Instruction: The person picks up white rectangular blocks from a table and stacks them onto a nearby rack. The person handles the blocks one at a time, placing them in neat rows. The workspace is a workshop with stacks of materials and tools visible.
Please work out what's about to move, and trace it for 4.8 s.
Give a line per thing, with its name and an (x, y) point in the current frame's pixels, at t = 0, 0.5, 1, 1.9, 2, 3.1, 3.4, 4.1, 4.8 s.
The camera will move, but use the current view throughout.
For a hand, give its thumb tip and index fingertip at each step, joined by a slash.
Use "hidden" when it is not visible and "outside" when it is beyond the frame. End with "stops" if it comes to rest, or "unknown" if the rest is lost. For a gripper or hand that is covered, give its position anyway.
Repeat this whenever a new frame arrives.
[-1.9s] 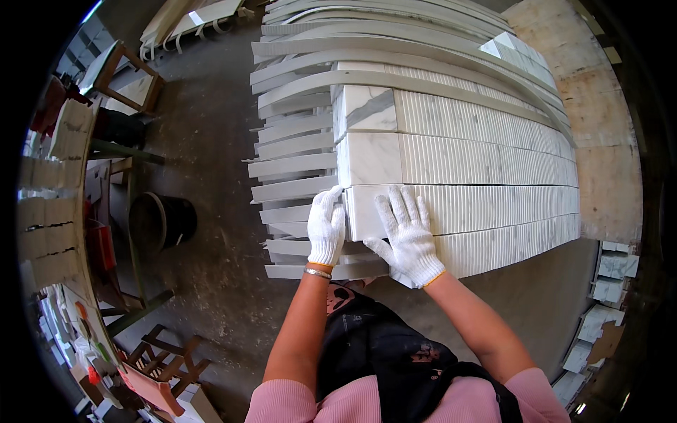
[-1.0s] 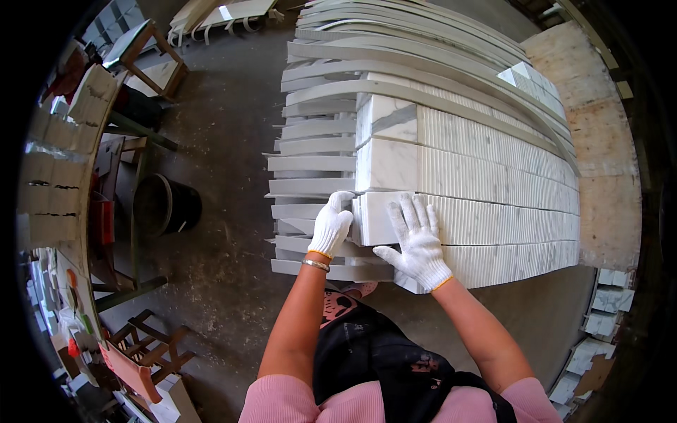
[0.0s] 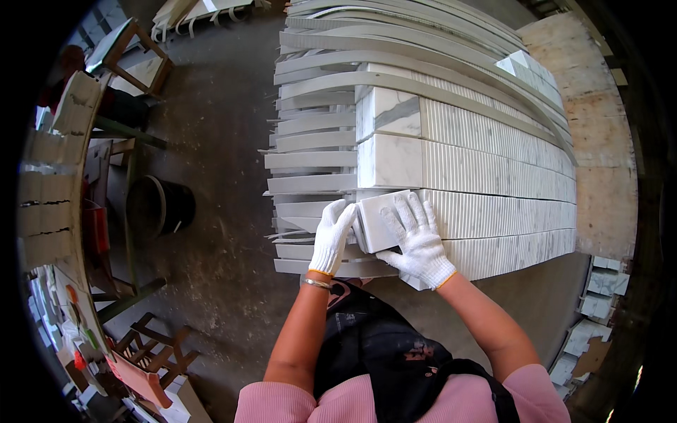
white marble tile stack: (384, 221) (383, 222) (378, 221) (274, 316) (273, 317) (251, 401) (223, 418) (155, 408) (69, 327)
single white marble tile: hidden hidden hidden (383, 215) (384, 216) (291, 287) (232, 302) (139, 277) (186, 298)
left hand: (350, 207)/(344, 202) (378, 215)/(349, 205) (372, 220)/(345, 200) (248, 325)/(261, 281) (247, 328)/(260, 283) (246, 419)/(240, 391) outside/(216, 410) outside/(155, 409) (68, 333)/(69, 325)
right hand: (382, 256)/(384, 208) (388, 256)/(387, 212) (402, 258)/(413, 209) (369, 222)/(367, 218) (370, 222)/(368, 219) (290, 282)/(294, 266) (230, 298)/(231, 286) (137, 273)/(135, 265) (183, 300)/(181, 290)

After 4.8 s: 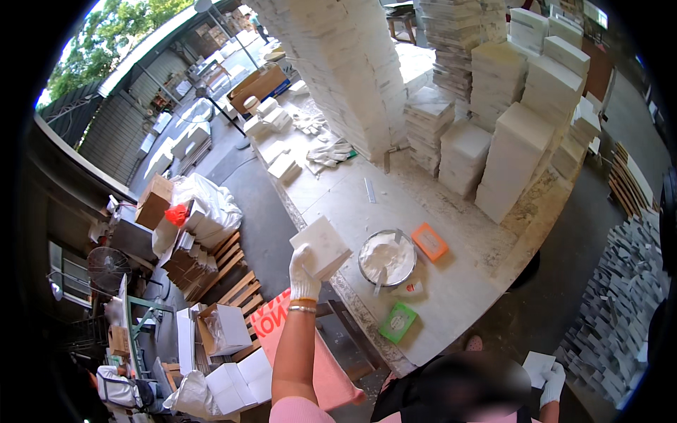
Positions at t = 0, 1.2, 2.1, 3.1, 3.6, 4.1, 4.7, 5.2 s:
white marble tile stack: (320, 249) (346, 210) (346, 210) hidden hidden hidden hidden hidden
single white marble tile: (537, 370) (354, 192) (337, 201) hidden hidden hidden hidden hidden
left hand: (304, 249)/(312, 240) (309, 226)/(314, 225) (301, 291)/(305, 280) (574, 398)/(575, 383) (626, 356)/(619, 353) unknown
right hand: (544, 372)/(548, 364) (365, 180)/(370, 175) (469, 244)/(471, 230) outside outside unknown

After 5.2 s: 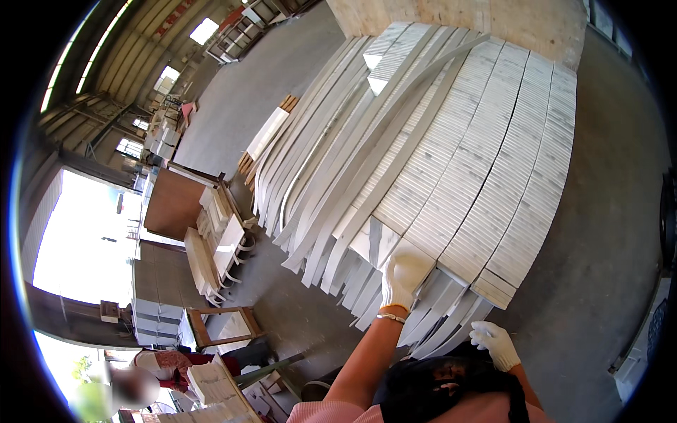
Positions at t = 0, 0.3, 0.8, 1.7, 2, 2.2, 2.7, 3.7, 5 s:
thick white marble tile stack: (410, 264) (410, 264) (410, 264) (413, 269) (413, 269) (412, 268) (409, 267) (401, 296) outside
left hand: (391, 256)/(403, 253) (381, 260)/(401, 255) (378, 267)/(394, 265) (383, 275)/(408, 273) (384, 273)/(408, 273) (381, 271)/(406, 274) (409, 272)/(412, 265) (398, 307)/(402, 293) outside
right hand: (476, 334)/(473, 326) (457, 330)/(454, 320) (427, 271)/(426, 268) (428, 255)/(430, 259) (428, 258)/(429, 260) (429, 259)/(427, 262) (425, 270)/(423, 268) (397, 294)/(412, 267) outside/(352, 422)

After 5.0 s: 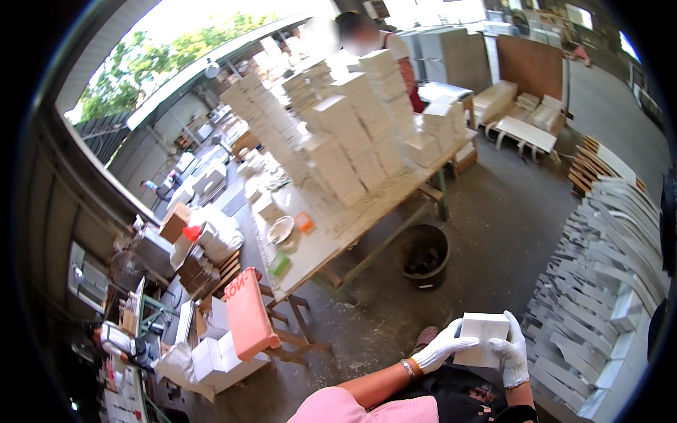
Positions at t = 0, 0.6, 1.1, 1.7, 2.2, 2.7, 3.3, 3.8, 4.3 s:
white marble tile stack: (269, 209) (269, 209) (269, 209) (269, 209) (269, 209) (269, 209) (285, 222) (294, 209) (291, 208)
thick white marble tile stack: (481, 339) (342, 285) (281, 231) (253, 190) (261, 195) (271, 197) (284, 210) (296, 193) (292, 191)
left hand: (476, 340)/(477, 323) (330, 280)/(339, 277) (274, 231)/(284, 233) (244, 187)/(256, 193) (249, 191)/(258, 198) (255, 209)/(265, 212) (263, 216)/(274, 216) (272, 200)/(280, 198) (272, 203)/(279, 201)
right hand: (493, 344)/(505, 313) (344, 277)/(360, 265) (282, 220)/(288, 217) (257, 181)/(262, 186) (261, 186)/(269, 191) (271, 174)/(283, 184) (297, 203)/(298, 210) (300, 189)/(303, 196) (299, 180)/(303, 187)

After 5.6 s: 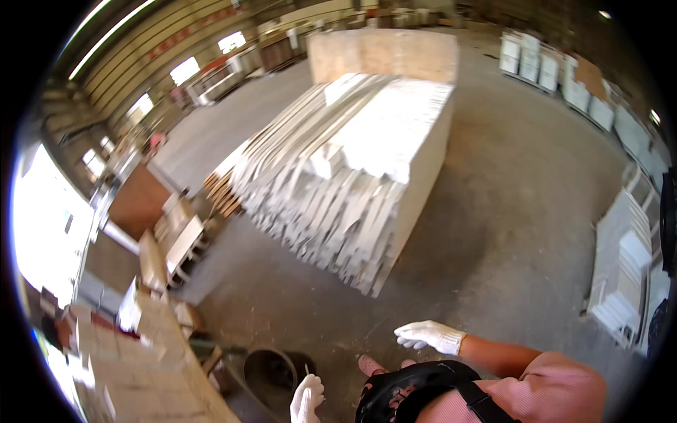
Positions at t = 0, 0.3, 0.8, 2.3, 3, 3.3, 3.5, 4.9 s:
short white marble tile stack: (373, 165) (373, 165) (373, 165) (373, 165) (400, 139) (400, 134) (402, 133) (358, 275)
grey-veined marble tile stack: (398, 171) (398, 171) (398, 171) (420, 168) (417, 168) (420, 174) (420, 175) (430, 187)
left hand: (304, 388)/(308, 375) (336, 303)/(341, 301) (375, 220)/(375, 220) (374, 174)/(368, 161) (393, 173)/(402, 161) (396, 169)/(404, 159) (396, 165)/(403, 160) (367, 298)/(356, 304)
right hand: (407, 330)/(400, 331) (439, 289)/(434, 290) (424, 189)/(434, 168) (417, 179)/(419, 166) (416, 176)/(416, 163) (415, 184)/(419, 168) (416, 185)/(421, 170) (431, 187)/(426, 168)

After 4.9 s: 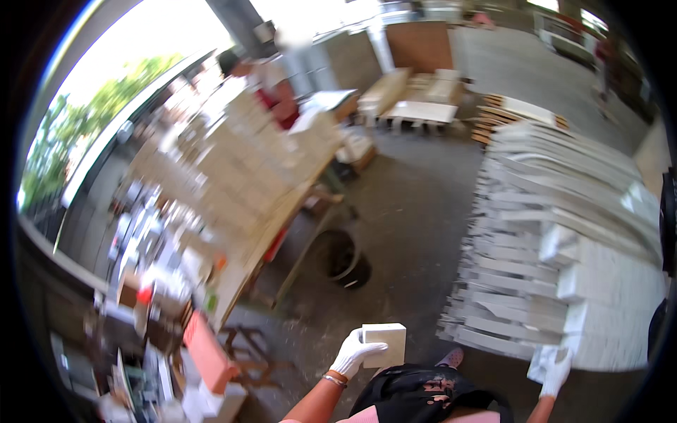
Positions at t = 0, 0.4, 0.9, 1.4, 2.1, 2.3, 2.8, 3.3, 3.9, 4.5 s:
short white marble tile stack: (384, 345) (289, 394) (212, 383) (172, 322) (182, 257) (184, 256) (169, 258) stops
grey-veined marble tile stack: (544, 364) (455, 352) (314, 333) (273, 301) (257, 340) (248, 339) (220, 309) (185, 273) (186, 258) (191, 252)
left hand: (386, 345)/(384, 333) (296, 391)/(298, 385) (222, 389)/(226, 384) (180, 332)/(186, 329) (198, 258)/(203, 258) (199, 257)/(206, 260) (185, 257)/(189, 265) (177, 280)/(191, 273) (182, 262)/(187, 261) (187, 254)/(191, 258)
right hand: (546, 362)/(568, 348) (449, 351)/(453, 334) (310, 334)/(316, 316) (269, 301)/(277, 284) (248, 339)/(272, 328) (238, 338)/(265, 328) (210, 308)/(233, 295) (176, 270)/(186, 264) (181, 253)/(196, 248) (224, 275)/(237, 275)

